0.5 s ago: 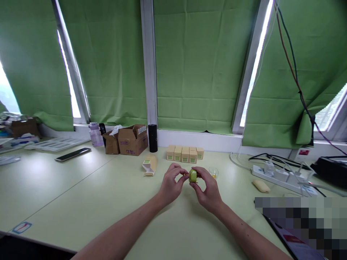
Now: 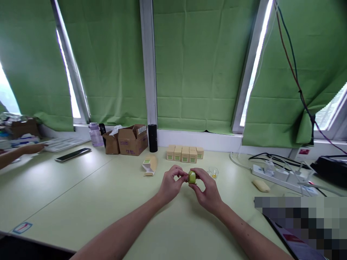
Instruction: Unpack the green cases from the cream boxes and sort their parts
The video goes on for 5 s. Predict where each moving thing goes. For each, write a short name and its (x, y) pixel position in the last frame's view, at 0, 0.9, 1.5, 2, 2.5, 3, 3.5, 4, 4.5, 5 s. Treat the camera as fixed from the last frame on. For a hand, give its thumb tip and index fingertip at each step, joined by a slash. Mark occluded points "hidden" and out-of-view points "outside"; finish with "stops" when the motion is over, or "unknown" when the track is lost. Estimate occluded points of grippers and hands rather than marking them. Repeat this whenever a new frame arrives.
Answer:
green case lid: (192, 177) (192, 173) (191, 174) (192, 178) (192, 179) (193, 177) (192, 176) (192, 176) (184, 169) (175, 160)
small cream-yellow part: hidden hidden hidden hidden hidden hidden hidden hidden (195, 172) (188, 172)
left hand: (187, 176)/(188, 178) (189, 178)/(190, 166) (190, 179)/(191, 169) (191, 182)/(194, 172) (191, 183)/(195, 173) (190, 180)/(194, 172) (190, 180)/(193, 171) (188, 178)/(192, 170) (182, 173)/(184, 164) (173, 164)/(172, 157)
right hand: (193, 183)/(190, 171) (194, 179)/(194, 164) (197, 179)/(192, 169) (198, 178)/(190, 176) (199, 178)/(192, 178) (199, 176)/(194, 179) (197, 176)/(194, 181) (197, 177)/(194, 182) (198, 174)/(195, 177) (191, 170)/(188, 172)

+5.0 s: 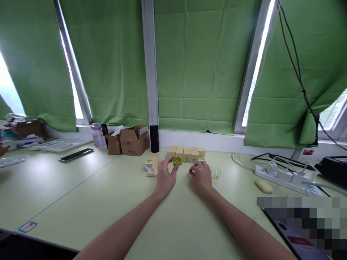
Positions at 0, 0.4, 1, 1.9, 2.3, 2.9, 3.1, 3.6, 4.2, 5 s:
green case lid: (177, 161) (178, 161) (181, 163) (177, 169) stops
cream box with green label: (202, 152) (202, 152) (202, 152) (202, 152) (202, 152) (202, 152) (202, 152) (202, 152) (200, 153) (197, 163)
left hand: (176, 165)/(174, 158) (176, 164)/(175, 162) (179, 160)/(182, 167) (174, 170)/(176, 175) (173, 171)/(176, 175) (174, 168)/(178, 168) (179, 170)/(182, 172) (179, 178)/(181, 180) (178, 176)/(180, 180) (181, 174)/(184, 174)
right hand: (193, 171)/(190, 172) (192, 173)/(189, 175) (189, 192)/(189, 197) (190, 195)/(188, 197) (190, 194)/(188, 196) (190, 194)/(188, 196) (190, 193)/(188, 195) (205, 157)/(201, 155) (201, 156)/(200, 149) (198, 164)/(199, 152)

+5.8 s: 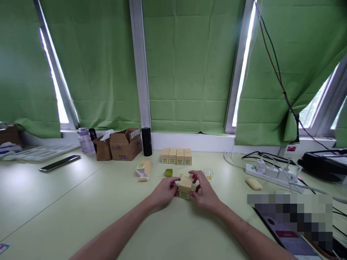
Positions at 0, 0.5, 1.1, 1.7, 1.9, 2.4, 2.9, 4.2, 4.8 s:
cream box with green label: (185, 187) (187, 188) (187, 186) (186, 183) (185, 180) stops
left hand: (178, 187)/(185, 182) (177, 185)/(180, 188) (182, 192)/(179, 180) (188, 192)/(182, 182) (184, 188)/(181, 176) (181, 184)/(184, 182) (183, 185)/(187, 182) (182, 187)/(186, 176) (179, 188)/(184, 169)
right hand: (193, 193)/(189, 175) (196, 187)/(193, 176) (199, 179)/(196, 174) (199, 177)/(197, 172) (198, 177)/(196, 172) (193, 190)/(192, 176) (193, 191)/(190, 175) (196, 192)/(186, 189) (198, 181)/(190, 175)

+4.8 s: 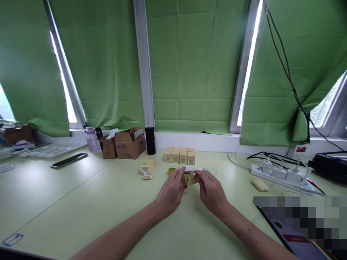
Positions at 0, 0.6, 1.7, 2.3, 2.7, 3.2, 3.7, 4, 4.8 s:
cream box with green label: (187, 177) (186, 177) (187, 175) (177, 165) (178, 167) (180, 167) (187, 175) (191, 170) (191, 170)
clear case with green lid: (187, 178) (187, 179) (196, 176) (198, 180) (193, 191) (192, 194) stops
left hand: (182, 186)/(186, 168) (182, 186)/(186, 167) (182, 183)/(188, 166) (176, 172)/(173, 156) (174, 166)/(173, 158) (174, 166)/(180, 164) (179, 171)/(184, 165) (181, 173)/(184, 163) (186, 181)/(186, 165)
right hand: (201, 179)/(193, 173) (195, 186)/(189, 176) (201, 170)/(201, 175) (200, 171)/(201, 176) (194, 183)/(194, 186) (192, 183)/(191, 182) (192, 178)/(187, 177) (195, 173)/(192, 172) (194, 173)/(192, 171)

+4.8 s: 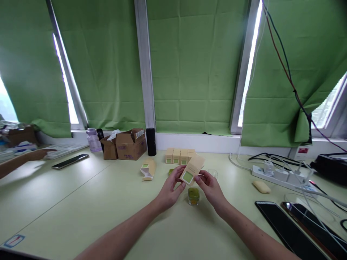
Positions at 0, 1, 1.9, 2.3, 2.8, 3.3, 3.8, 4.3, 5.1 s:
left hand: (187, 183)/(187, 167) (186, 184)/(187, 168) (187, 182)/(187, 167) (187, 185)/(187, 167) (189, 186)/(187, 166) (190, 189)/(188, 167) (188, 183)/(185, 172) (186, 179)/(188, 172) (184, 177)/(186, 178)

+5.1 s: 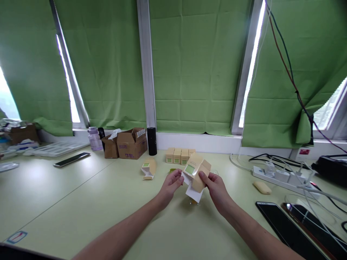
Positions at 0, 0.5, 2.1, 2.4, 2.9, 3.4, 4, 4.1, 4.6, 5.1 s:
cream box with green label: (196, 173) (196, 177) (189, 175) (163, 152) (160, 168) (160, 170) (160, 170) (160, 170) (157, 169) (157, 169)
left hand: (186, 177)/(188, 177) (187, 175)/(183, 183) (174, 175)/(179, 178) (158, 156)/(156, 159) (159, 164)/(156, 169) (158, 165)/(154, 161) (160, 171)/(158, 165) (160, 171)/(158, 165) (172, 175)/(174, 165) (195, 204)/(200, 191)

